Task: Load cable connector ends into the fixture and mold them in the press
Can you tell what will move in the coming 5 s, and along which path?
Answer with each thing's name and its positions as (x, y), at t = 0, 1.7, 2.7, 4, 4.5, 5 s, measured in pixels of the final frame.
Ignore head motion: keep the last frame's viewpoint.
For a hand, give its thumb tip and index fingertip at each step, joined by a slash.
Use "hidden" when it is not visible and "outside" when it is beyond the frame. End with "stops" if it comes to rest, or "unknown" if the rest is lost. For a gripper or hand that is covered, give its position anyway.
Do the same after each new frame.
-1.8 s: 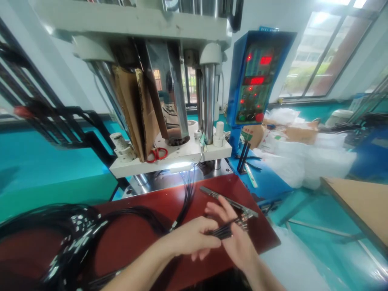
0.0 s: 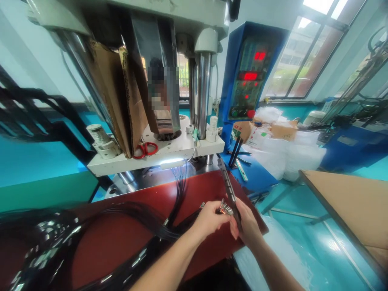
black cable bundle with connector ends: (179, 236) hidden (177, 230) (174, 229) (168, 233) (164, 235)
long metal fixture bar: (230, 194) (228, 194) (225, 193) (224, 196) (222, 198) (220, 197)
right hand: (235, 200)/(226, 199) (234, 204)/(226, 198) (230, 203)/(223, 199) (230, 205)/(223, 198) (229, 207)/(223, 196) (227, 208)/(221, 197)

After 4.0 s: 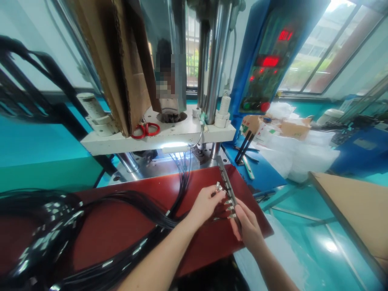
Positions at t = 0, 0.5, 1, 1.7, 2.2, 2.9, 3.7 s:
black cable bundle with connector ends: (176, 224) (170, 227) (165, 229) (161, 228) (163, 229) (157, 230) (156, 235)
left hand: (226, 194)/(224, 202) (227, 198)/(222, 204) (225, 197)/(220, 202) (220, 189)/(216, 194) (221, 192)/(215, 197) (213, 181)/(210, 186) (213, 181)/(209, 188)

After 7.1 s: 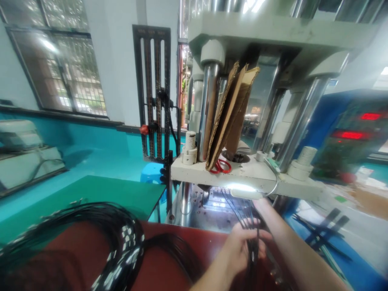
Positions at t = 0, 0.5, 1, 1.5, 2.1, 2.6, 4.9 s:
black cable bundle with connector ends: (252, 241) outside outside outside (298, 257) (324, 278) (116, 269)
long metal fixture bar: hidden (262, 221) (328, 260) outside (291, 282) outside outside
left hand: (256, 230)/(258, 222) (321, 284)/outside unknown

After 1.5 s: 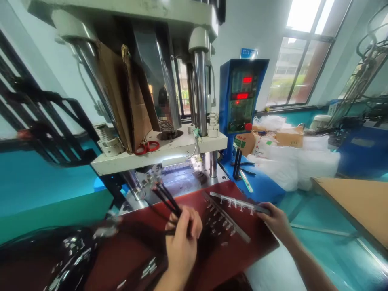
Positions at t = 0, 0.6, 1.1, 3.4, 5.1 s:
black cable bundle with connector ends: (152, 265) (152, 265) (152, 265) (152, 246) (164, 179)
black cable bundle with connector ends: (176, 212) (217, 185) (224, 188) (51, 268) hidden
long metal fixture bar: (239, 203) (231, 202) (239, 204) stops
left hand: (192, 208)/(192, 219) (221, 188)/(221, 190) (228, 191)/(230, 194) (138, 259)/(144, 226) (169, 187)/(167, 193)
right hand: (257, 212)/(257, 207) (235, 202)/(233, 203) (287, 198)/(301, 186) unknown

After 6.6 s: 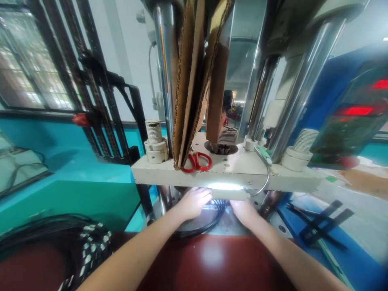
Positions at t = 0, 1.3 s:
left hand: (204, 203)/(212, 201) (210, 202)/(219, 195)

